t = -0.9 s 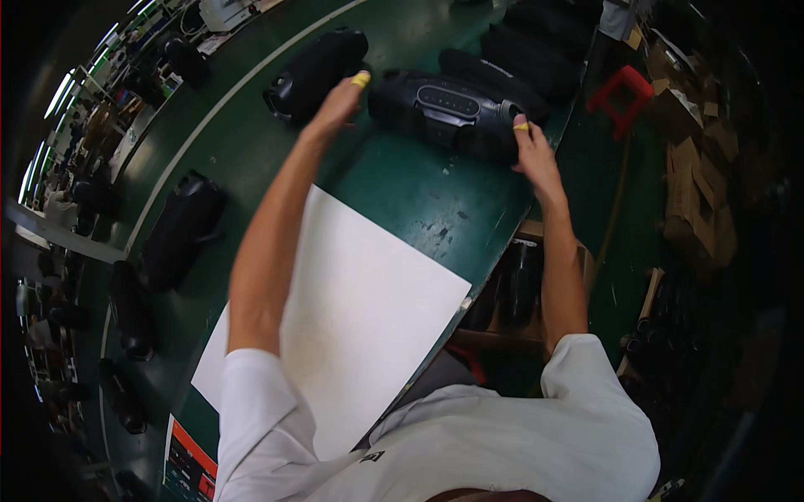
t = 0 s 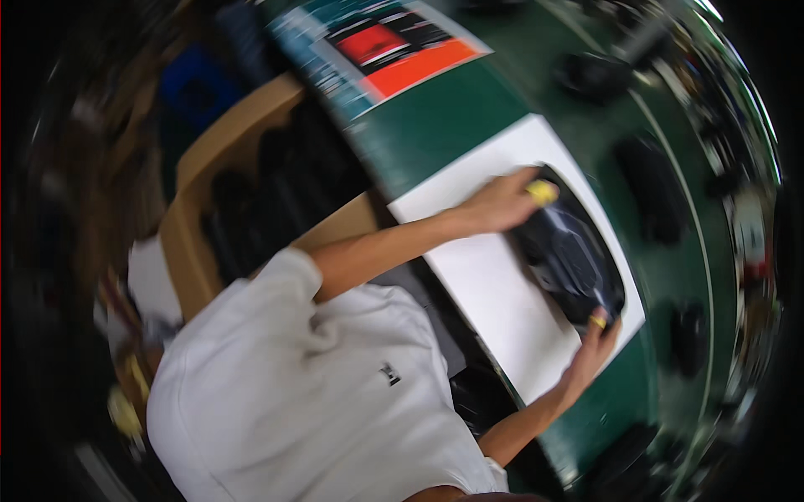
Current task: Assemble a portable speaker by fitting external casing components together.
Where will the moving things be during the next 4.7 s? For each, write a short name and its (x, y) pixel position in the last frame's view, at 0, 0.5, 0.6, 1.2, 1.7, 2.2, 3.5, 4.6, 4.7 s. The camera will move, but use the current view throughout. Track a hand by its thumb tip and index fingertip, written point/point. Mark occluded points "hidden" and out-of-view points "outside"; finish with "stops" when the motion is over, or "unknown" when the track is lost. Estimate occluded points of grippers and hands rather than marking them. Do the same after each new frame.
black mesh speaker cover: hidden (287, 202) (287, 202) (282, 179) (394, 169) (521, 320) (590, 262) stops
left hand: (549, 190)/(537, 176) (300, 183)/(302, 188) (310, 187)/(313, 188) (274, 188)/(277, 187) (330, 191)/(352, 173) (486, 297)/(553, 297) (533, 230)/(577, 209) (547, 233)/(573, 223) (594, 231)/(596, 227)
right hand: (602, 307)/(612, 300) (629, 332)/(644, 331) (639, 333)/(655, 333) (601, 330)/(611, 321) (422, 295)/(456, 238) (486, 340)/(546, 327) (578, 317)/(618, 311) (569, 319)/(608, 292) (572, 318)/(611, 292)

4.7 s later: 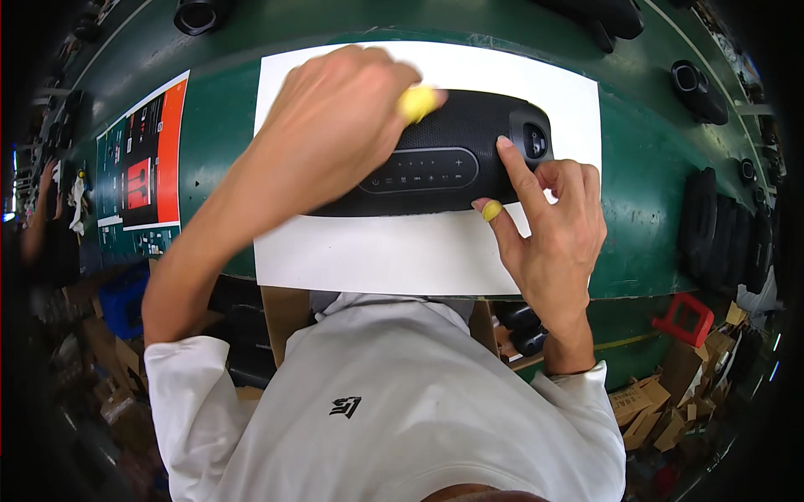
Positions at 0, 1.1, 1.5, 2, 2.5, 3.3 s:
black speaker body with control panel: (417, 163) (412, 152) (410, 155) (402, 151) (422, 136) (353, 95)
black mesh speaker cover: (417, 151) (407, 147) (408, 148) (391, 147) (421, 140) (350, 95)
left hand: (400, 104)/(401, 92) (364, 96)/(359, 76) (359, 99)/(356, 87) (340, 131)/(346, 76) (366, 160)/(405, 66) (412, 168)/(423, 174)
right hand: (492, 207)/(503, 140) (485, 183)/(493, 95) (477, 192)/(475, 92) (475, 190)/(448, 100) (483, 143)/(502, 55) (412, 122)/(379, 30)

